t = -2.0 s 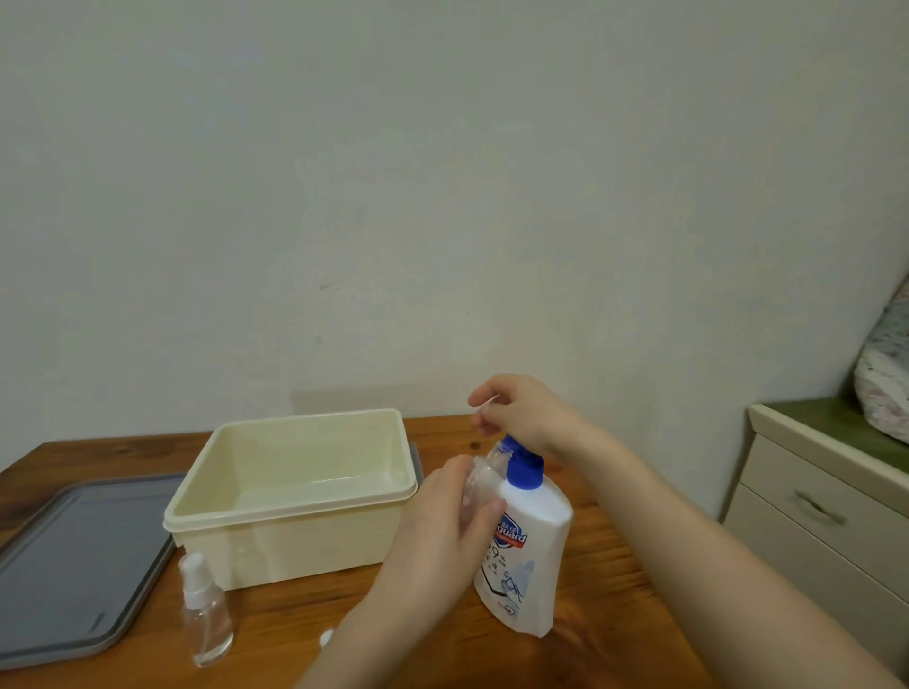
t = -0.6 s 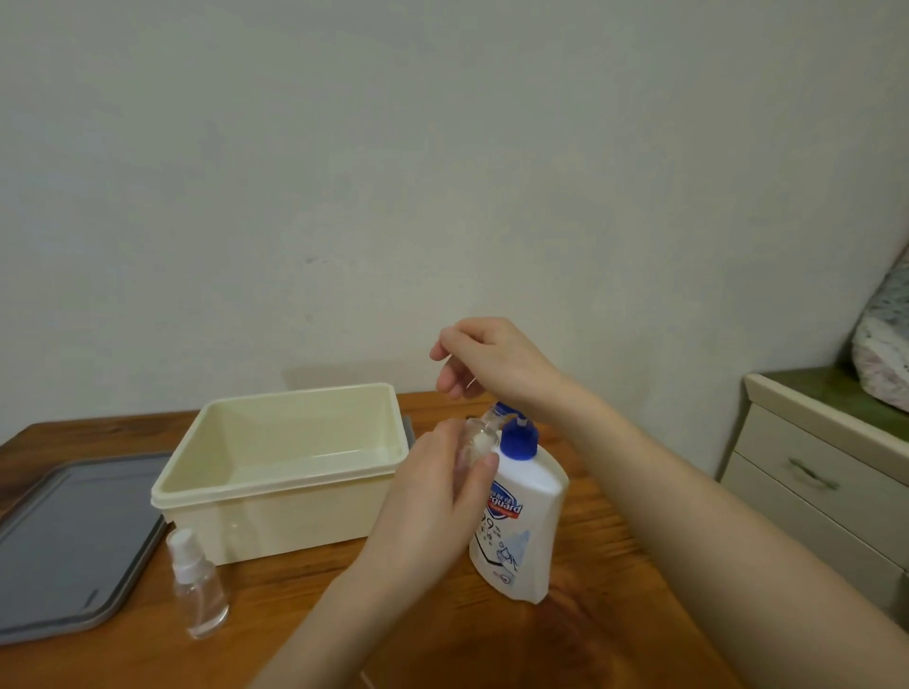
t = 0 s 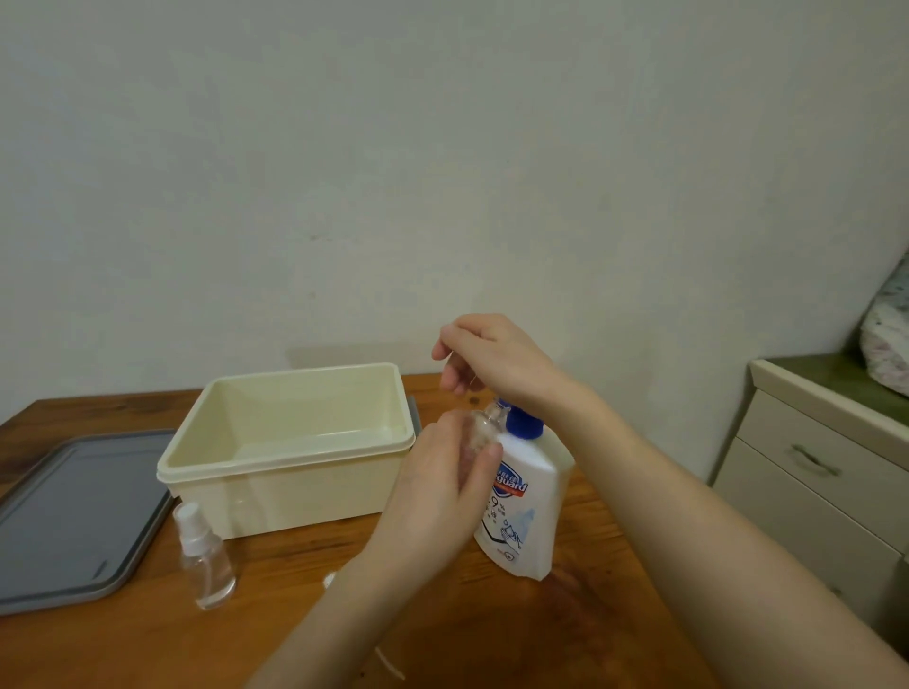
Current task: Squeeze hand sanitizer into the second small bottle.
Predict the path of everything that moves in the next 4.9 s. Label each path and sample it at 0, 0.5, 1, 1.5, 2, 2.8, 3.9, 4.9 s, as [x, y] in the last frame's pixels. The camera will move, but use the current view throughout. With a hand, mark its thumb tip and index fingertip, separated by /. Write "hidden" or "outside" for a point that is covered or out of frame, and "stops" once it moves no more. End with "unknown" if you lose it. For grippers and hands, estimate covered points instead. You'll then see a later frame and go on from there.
small clear bottle: [476, 442] [483, 431] [483, 424] [482, 435] [480, 438] [478, 437] [479, 438] [481, 428]
right hand: [445, 331]/[437, 360] [442, 315]/[436, 344] [456, 312]/[443, 329] [457, 327]/[442, 341] [446, 334]/[434, 348] [438, 332]/[421, 341] [442, 328]/[429, 341] [439, 319]/[421, 333]

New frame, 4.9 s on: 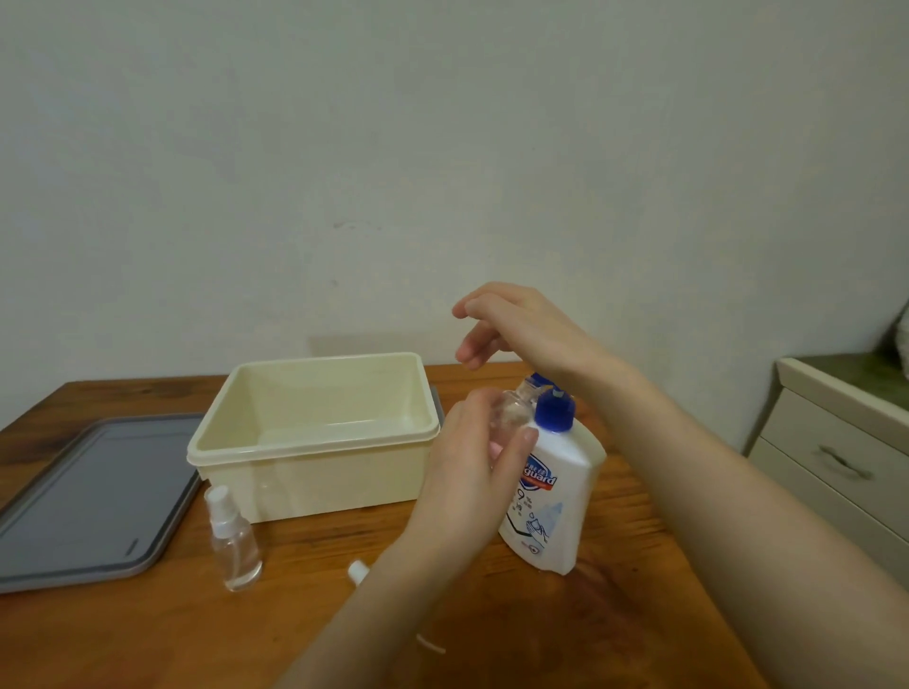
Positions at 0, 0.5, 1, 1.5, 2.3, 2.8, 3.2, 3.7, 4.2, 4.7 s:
left hand: [531, 416]/[513, 374] [530, 421]/[511, 378] [528, 416]/[513, 376] [528, 411]/[514, 373] [524, 409]/[512, 368] [530, 416]/[514, 380] [537, 421]/[520, 386] [540, 425]/[522, 384] [543, 426]/[530, 396] [542, 428]/[526, 393]

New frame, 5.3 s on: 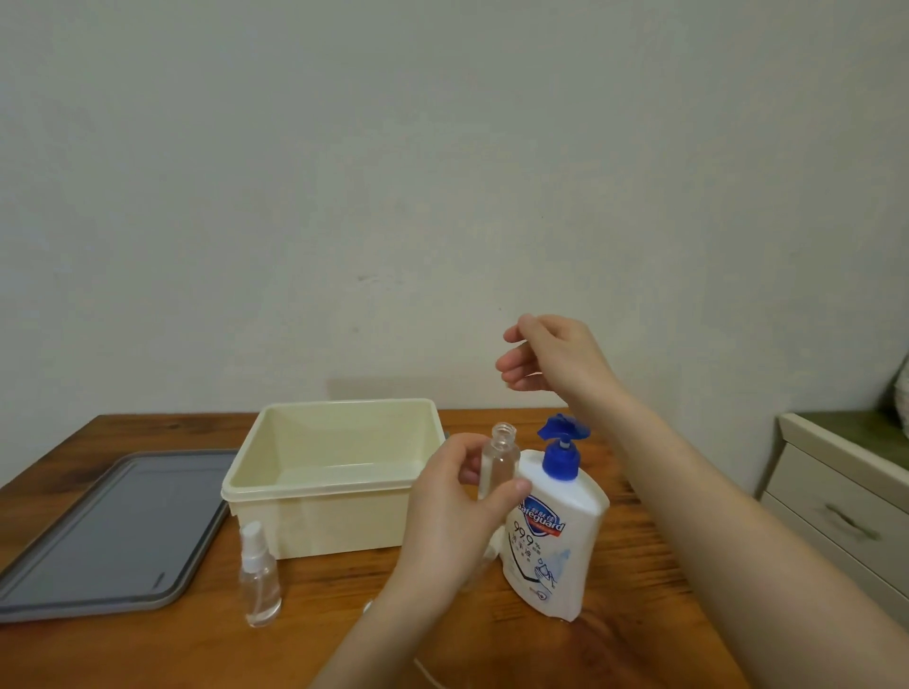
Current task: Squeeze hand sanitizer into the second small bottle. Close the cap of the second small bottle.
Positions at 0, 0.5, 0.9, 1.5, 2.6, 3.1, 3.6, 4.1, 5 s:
small clear bottle: [498, 463] [413, 467] [359, 490] [347, 479] [340, 380] [346, 390] [363, 402] [358, 402] [361, 390]
white spray cap with tube: [372, 611] [372, 611] [372, 611] [373, 579] [354, 140] [344, 300] [363, 318] [356, 317] [363, 290]
left hand: [533, 469]/[510, 439] [458, 478]/[424, 450] [398, 502]/[361, 458] [382, 490]/[348, 445] [384, 382]/[351, 348] [386, 393]/[360, 354] [397, 406]/[378, 365] [391, 406]/[377, 365] [394, 395]/[378, 349]
right hand: [524, 318]/[505, 339] [439, 372]/[437, 388] [377, 591]/[396, 594] [341, 589]/[373, 578] [337, 138]/[337, 165] [346, 302]/[318, 300] [359, 324]/[346, 324] [357, 327]/[344, 320] [360, 298]/[339, 295]

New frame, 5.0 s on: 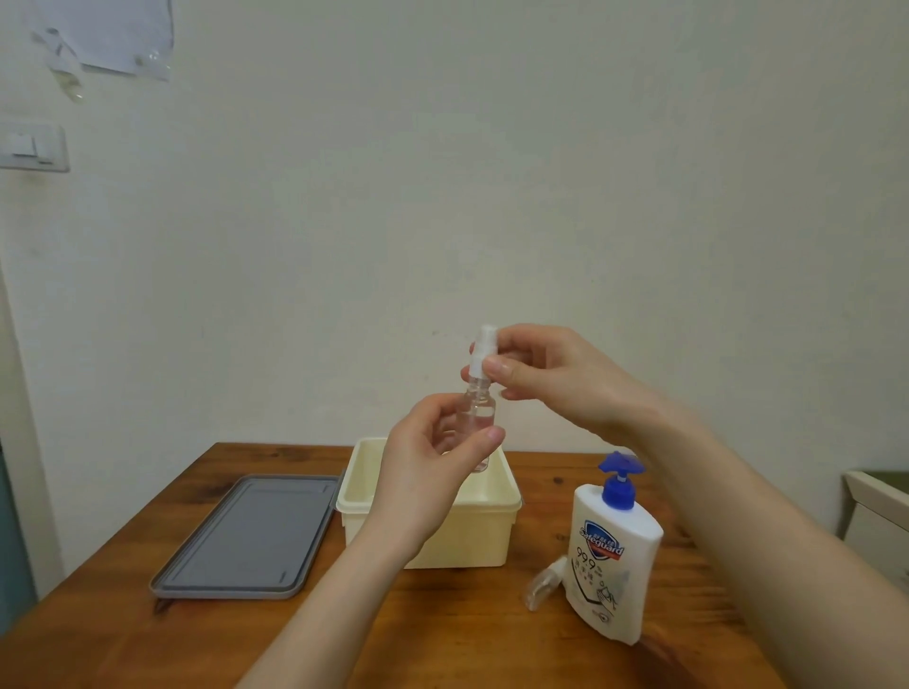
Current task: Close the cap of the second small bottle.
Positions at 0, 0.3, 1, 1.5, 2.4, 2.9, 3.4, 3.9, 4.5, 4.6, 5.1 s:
white spray cap with tube: [483, 354] [478, 367] [484, 360] [508, 326] [492, 366] [486, 362] [482, 363] [484, 365] [488, 360] [483, 361] [479, 365]
left hand: [500, 426]/[486, 394] [500, 430]/[483, 398] [504, 421]/[488, 391] [513, 425]/[505, 393] [511, 431]/[498, 396] [506, 424]/[492, 391] [501, 421]/[485, 391] [501, 422]/[490, 393] [502, 422]/[487, 391] [499, 421]/[484, 390] [498, 419]/[476, 389]
right hand: [481, 359]/[463, 356] [473, 375]/[461, 377] [459, 369]/[473, 360] [498, 325]/[479, 312] [464, 375]/[477, 369] [473, 356]/[475, 324] [468, 376]/[471, 352] [476, 356]/[463, 334] [463, 358]/[464, 340] [467, 359]/[458, 341] [455, 364]/[476, 349]

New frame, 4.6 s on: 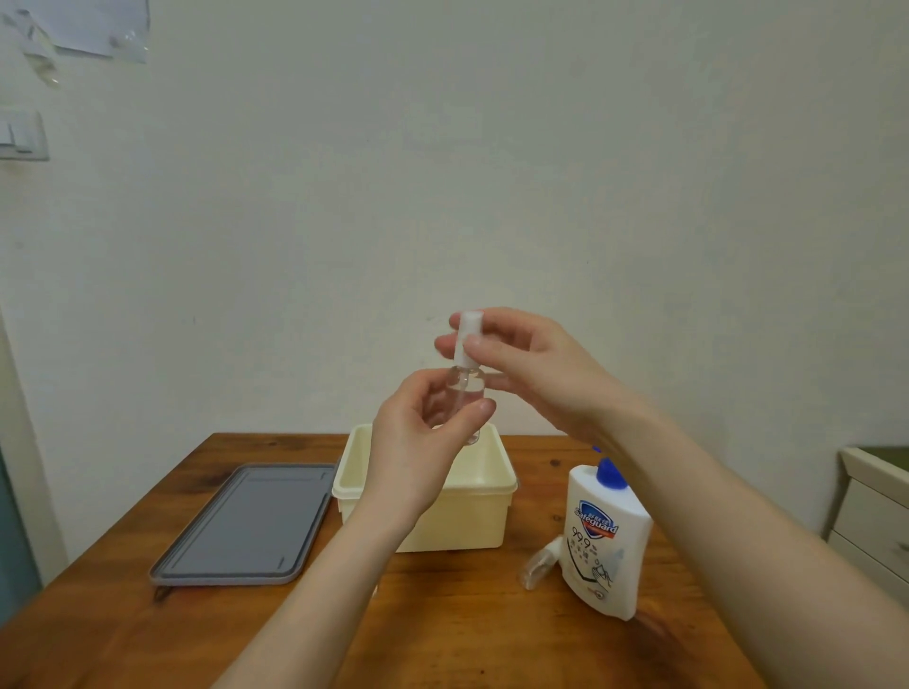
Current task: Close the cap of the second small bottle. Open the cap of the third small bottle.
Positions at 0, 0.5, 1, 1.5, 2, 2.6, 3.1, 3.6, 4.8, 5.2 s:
small clear bottle: [464, 399] [460, 403] [473, 405] [462, 399] [431, 499] [413, 568] stops
white spray cap with tube: [469, 340] [465, 345] [471, 341] [462, 343] [431, 459] [413, 527] stops
small clear bottle: [535, 570] [535, 570] [535, 570] [535, 570] [535, 570] [535, 570] [534, 567] [496, 517] [430, 451] [434, 446]
white spray cap with tube: [555, 547] [555, 547] [555, 547] [555, 547] [555, 547] [555, 547] [551, 550] [514, 491] [447, 393] [456, 382]
left hand: [490, 402]/[474, 371] [488, 401]/[466, 371] [499, 403]/[493, 379] [487, 389]/[488, 384] [458, 505]/[429, 475] [420, 574]/[416, 548] [553, 560]/[538, 543] [512, 496]/[493, 515] [457, 430]/[456, 431] [460, 425]/[456, 423]
right hand: [455, 340]/[446, 322] [443, 345]/[465, 329] [459, 344]/[452, 335] [450, 347]/[444, 352] [418, 466]/[426, 466] [403, 534]/[410, 533] [523, 414]/[519, 410] [541, 413]/[536, 423] [439, 388]/[440, 344] [427, 380]/[450, 346]

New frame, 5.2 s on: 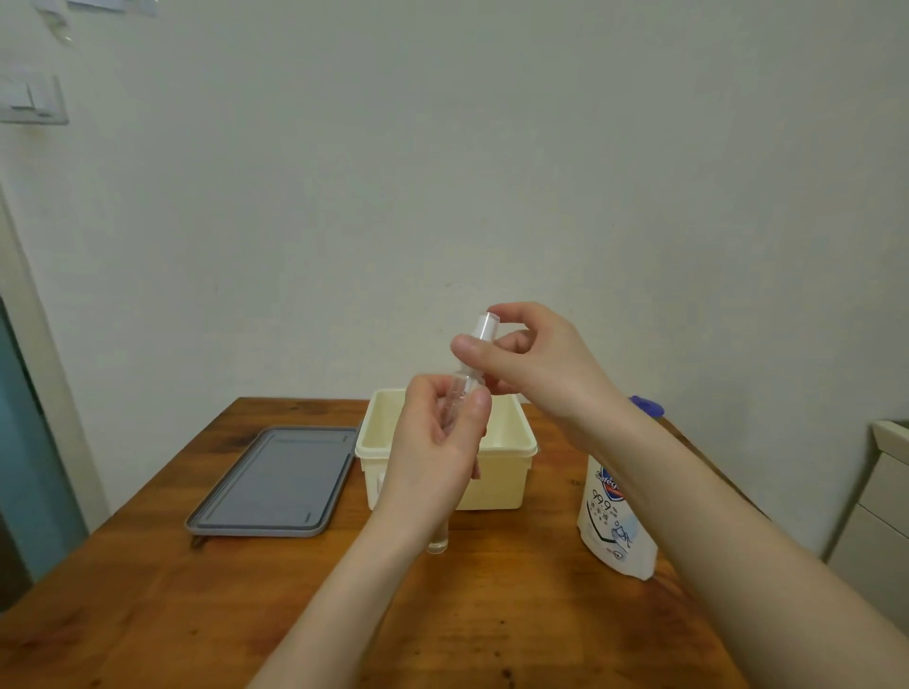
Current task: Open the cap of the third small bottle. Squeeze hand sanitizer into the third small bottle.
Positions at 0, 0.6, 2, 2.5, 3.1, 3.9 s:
small clear bottle: [460, 399] [425, 404] [604, 431] [605, 437] [607, 436] [607, 429]
white spray cap with tube: [481, 338] [525, 464] [556, 553] stops
left hand: [485, 382]/[480, 381] [440, 385]/[440, 394] [620, 426]/[613, 417] [616, 429]/[610, 427] [616, 423]/[607, 419] [616, 422]/[608, 413]
right hand: [451, 336]/[474, 304] [502, 457]/[517, 453] [595, 384]/[596, 403] [598, 377]/[574, 372] [592, 383]/[571, 371] [593, 372]/[575, 358]

